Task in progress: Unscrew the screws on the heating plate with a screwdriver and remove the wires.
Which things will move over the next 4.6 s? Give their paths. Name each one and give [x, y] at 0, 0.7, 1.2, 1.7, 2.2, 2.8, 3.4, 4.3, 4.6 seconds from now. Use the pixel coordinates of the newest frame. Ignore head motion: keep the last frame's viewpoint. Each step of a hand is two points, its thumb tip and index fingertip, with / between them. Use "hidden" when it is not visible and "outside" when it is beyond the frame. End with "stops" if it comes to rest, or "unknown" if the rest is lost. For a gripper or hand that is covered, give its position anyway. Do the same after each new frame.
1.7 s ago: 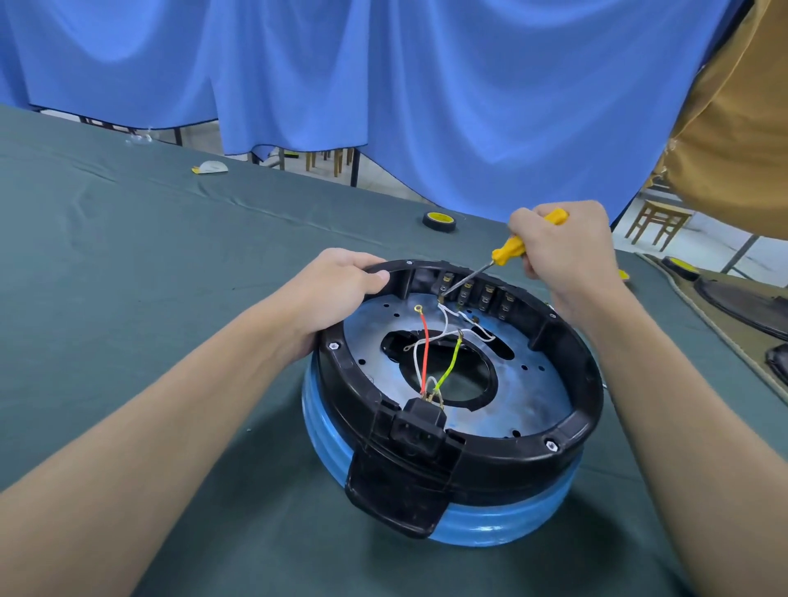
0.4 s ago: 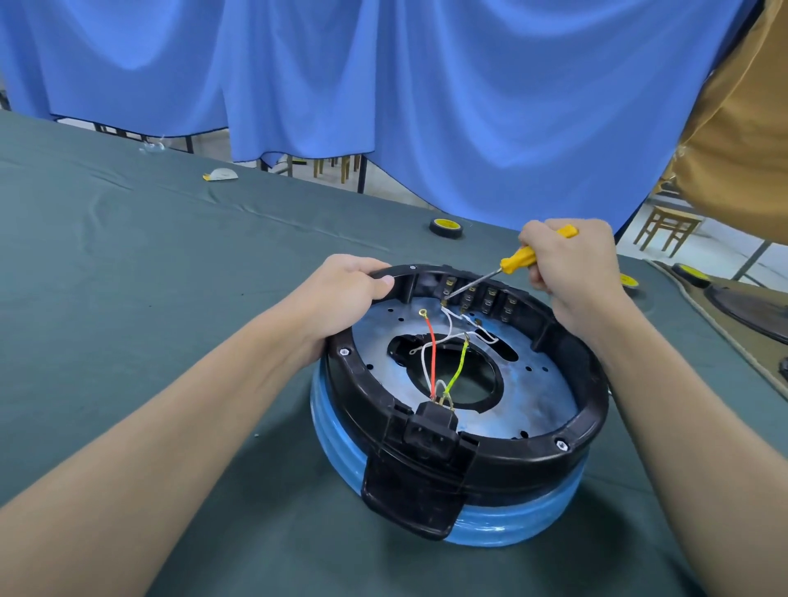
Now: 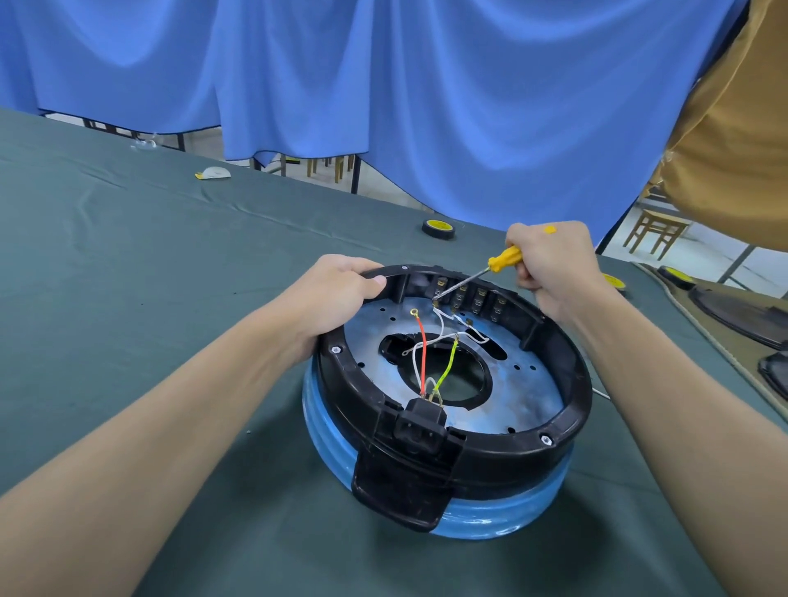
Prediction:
round black and blue heating plate housing: [446, 394] [448, 397] [442, 393] [417, 361] [407, 354] [409, 322] [399, 323] [390, 331] [393, 313]
yellow-handled screwdriver: [501, 260] [487, 260] [562, 280] [510, 331] [492, 323] [469, 304] [441, 275] [430, 315] [409, 339]
left hand: [381, 285]/[410, 289] [381, 288]/[411, 291] [376, 285]/[405, 291] [359, 261]/[378, 269] [363, 323]/[333, 326] [348, 274]/[365, 262] [341, 273]/[347, 277] stops
right hand: [512, 246]/[539, 247] [487, 245]/[506, 238] [568, 224]/[589, 279] [547, 282]/[541, 342] [494, 275]/[475, 321] [430, 292]/[441, 280] [426, 257]/[434, 284] [404, 289]/[422, 314] [394, 302]/[413, 328]

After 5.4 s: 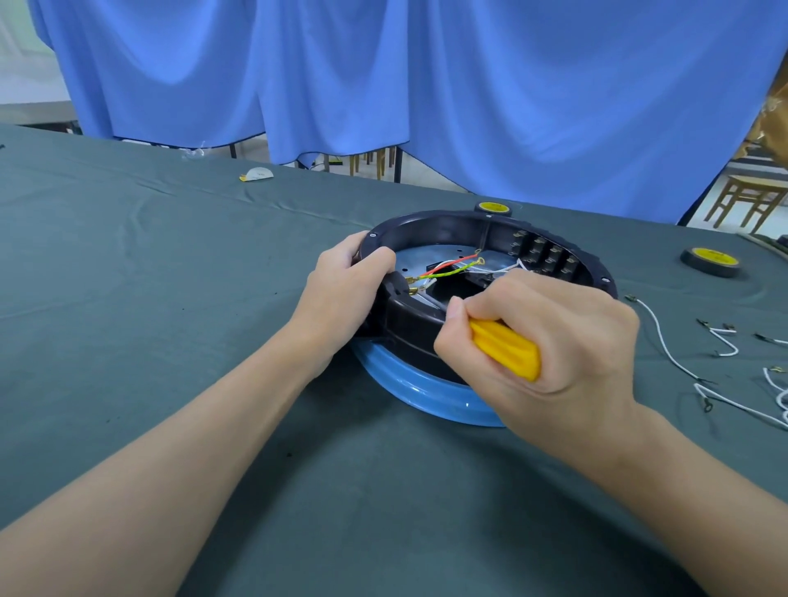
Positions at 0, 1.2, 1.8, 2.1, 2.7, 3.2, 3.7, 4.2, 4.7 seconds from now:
yellow-handled screwdriver: [486, 336] [505, 326] [480, 329] [509, 303] [508, 293] [502, 291] [521, 281] [531, 278] [521, 282]
left hand: [385, 265]/[396, 274] [387, 262]/[398, 270] [386, 266]/[400, 273] [389, 265]/[398, 270] [388, 267]/[397, 272] [390, 265]/[399, 269] [400, 256]/[409, 256] [410, 263]/[411, 250] [410, 264]/[410, 252]
right hand: [469, 286]/[495, 329] [474, 281]/[502, 325] [459, 280]/[489, 321] [479, 272]/[509, 315] [481, 267]/[519, 308] [477, 264]/[509, 311] [492, 259]/[522, 300] [501, 261]/[532, 299] [493, 264]/[531, 303]

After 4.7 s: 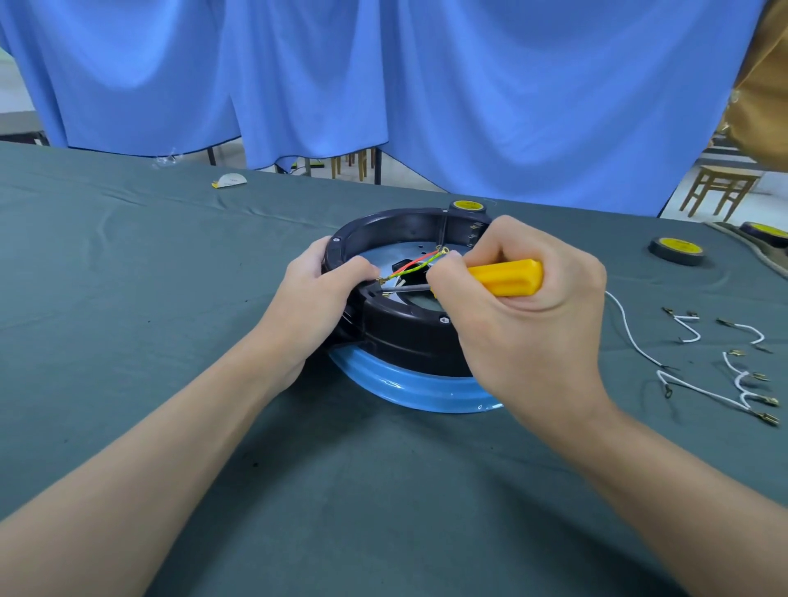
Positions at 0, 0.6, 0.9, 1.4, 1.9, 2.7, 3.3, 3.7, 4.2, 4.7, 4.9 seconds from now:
round black and blue heating plate housing: [426, 308] [425, 308] [423, 308] [431, 307] [429, 307] [448, 341] [451, 340] [447, 341] [447, 336] [445, 336] [440, 337]
yellow-handled screwdriver: [478, 281] [474, 284] [475, 287] [485, 279] [484, 279] [526, 238] [657, 135] [487, 286] [541, 188] [774, 337] outside
white wire with terminals: [396, 282] [396, 282] [396, 282] [396, 282] [396, 282] [396, 282] [396, 282] [460, 296] [462, 242] [688, 319] [735, 390]
left hand: [376, 266]/[377, 254] [376, 265]/[378, 253] [377, 268]/[378, 256] [378, 266]/[380, 250] [376, 266]/[377, 251] [361, 285]/[385, 262] [363, 286]/[385, 262] [366, 274]/[386, 254] [360, 276]/[383, 251] [357, 278]/[379, 258] [348, 279]/[369, 262]
right hand: [449, 263]/[488, 300] [446, 265]/[484, 301] [446, 264]/[488, 304] [455, 257]/[486, 297] [457, 261]/[491, 299] [526, 219]/[540, 242] [622, 19]/[626, 138] [454, 307]/[493, 289] [506, 224]/[562, 215] [711, 344]/outside [783, 388]/outside

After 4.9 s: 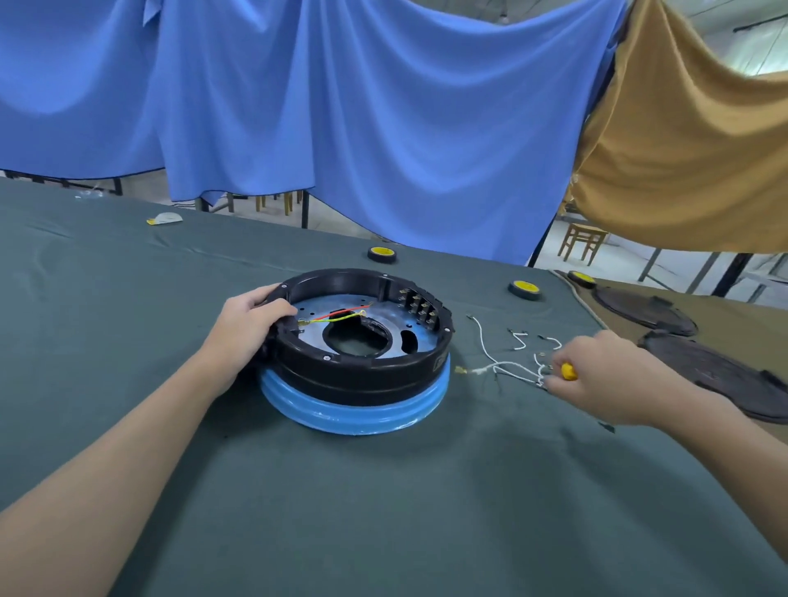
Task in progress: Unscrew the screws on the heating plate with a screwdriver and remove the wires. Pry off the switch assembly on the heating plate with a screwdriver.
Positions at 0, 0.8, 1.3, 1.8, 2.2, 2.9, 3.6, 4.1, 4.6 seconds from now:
round black and blue heating plate housing: [357, 350] [359, 355] [355, 359] [349, 366] [354, 346] [365, 345] [353, 340] stops
yellow-handled screwdriver: [569, 372] [615, 375] [447, 334] [444, 346] [443, 336] [479, 360] [488, 248] [467, 319] [465, 321]
white wire with terminals: [515, 369] [523, 372] [562, 384] stops
left hand: [291, 310]/[307, 297] [293, 315]/[309, 300] [279, 285]/[290, 301] [273, 297]/[279, 258] [276, 284]/[295, 272] [354, 323]/[350, 342] [357, 318]/[350, 331] [359, 334]/[347, 354] [329, 274]/[319, 268]
right hand: [545, 369]/[579, 385] [538, 363]/[566, 373] [430, 332]/[452, 326] [382, 329]/[419, 335] [386, 334]/[445, 349] [419, 315]/[420, 326] [477, 254]/[464, 253] [472, 281]/[453, 318] [454, 304]/[448, 320]

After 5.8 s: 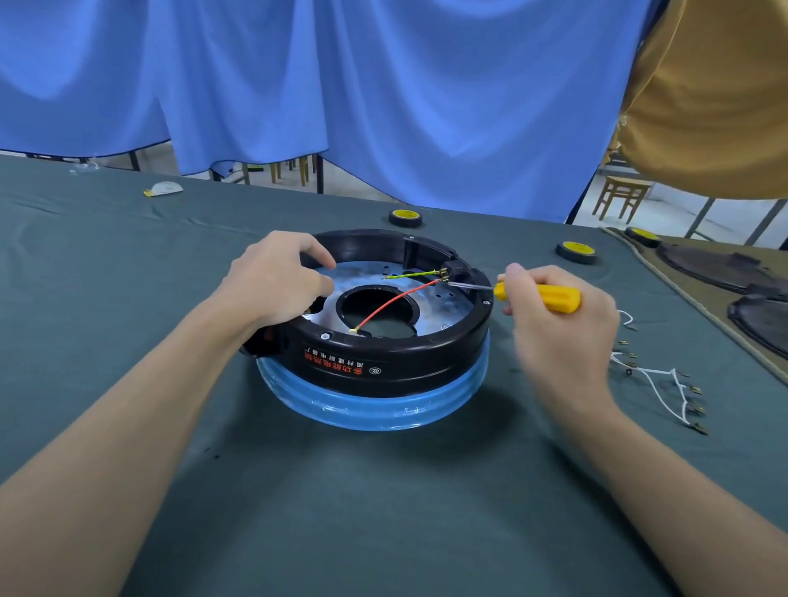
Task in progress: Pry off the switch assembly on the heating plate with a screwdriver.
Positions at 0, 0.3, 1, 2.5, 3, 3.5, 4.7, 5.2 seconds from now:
round black and blue heating plate housing: [372, 329] [372, 328] [376, 331] [374, 331] [379, 336] [396, 333] [386, 333] [377, 330]
yellow-handled screwdriver: [511, 292] [517, 301] [507, 284] [514, 291] [532, 291] [607, 267] [589, 265] [516, 280]
red wire: [393, 300] [393, 300] [393, 300] [393, 300] [426, 314] [485, 254] [617, 385] [617, 385]
left hand: [328, 282]/[336, 262] [330, 279]/[337, 263] [325, 283]/[323, 243] [344, 275]/[334, 256] [392, 333]/[361, 340] [414, 273]/[397, 287] [403, 259]/[377, 240] [359, 262]/[329, 246]
right hand: [515, 271]/[507, 305] [510, 271]/[498, 302] [511, 259]/[503, 290] [519, 263]/[501, 296] [539, 266]/[518, 290] [614, 248]/[606, 265] [587, 251]/[593, 262] [514, 251]/[511, 281]

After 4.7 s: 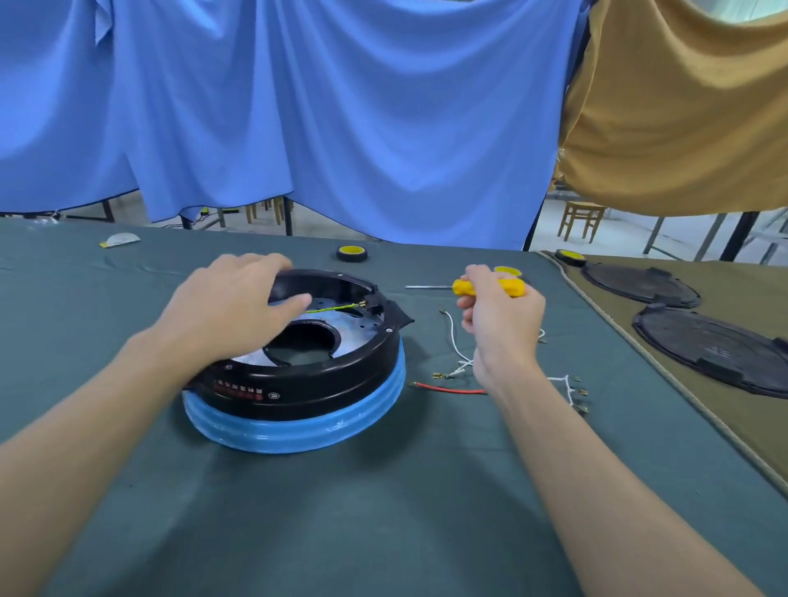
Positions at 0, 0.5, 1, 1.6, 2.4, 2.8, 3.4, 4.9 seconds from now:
yellow-handled screwdriver: [468, 287] [402, 305] [401, 310] [399, 312] [399, 317] [408, 303] [406, 302] [410, 316]
left hand: [308, 293]/[291, 277] [279, 297]/[255, 284] [213, 314]/[232, 307] [227, 314]/[235, 307] [234, 309]/[239, 304] [224, 315]/[232, 306] [232, 312]/[238, 305] [261, 299]/[241, 267]
right hand: [468, 275]/[467, 285] [398, 280]/[398, 306] [394, 286]/[395, 321] [400, 287]/[399, 325] [397, 291]/[398, 329] [418, 289]/[398, 300] [418, 280]/[405, 310] [417, 298]/[403, 317]

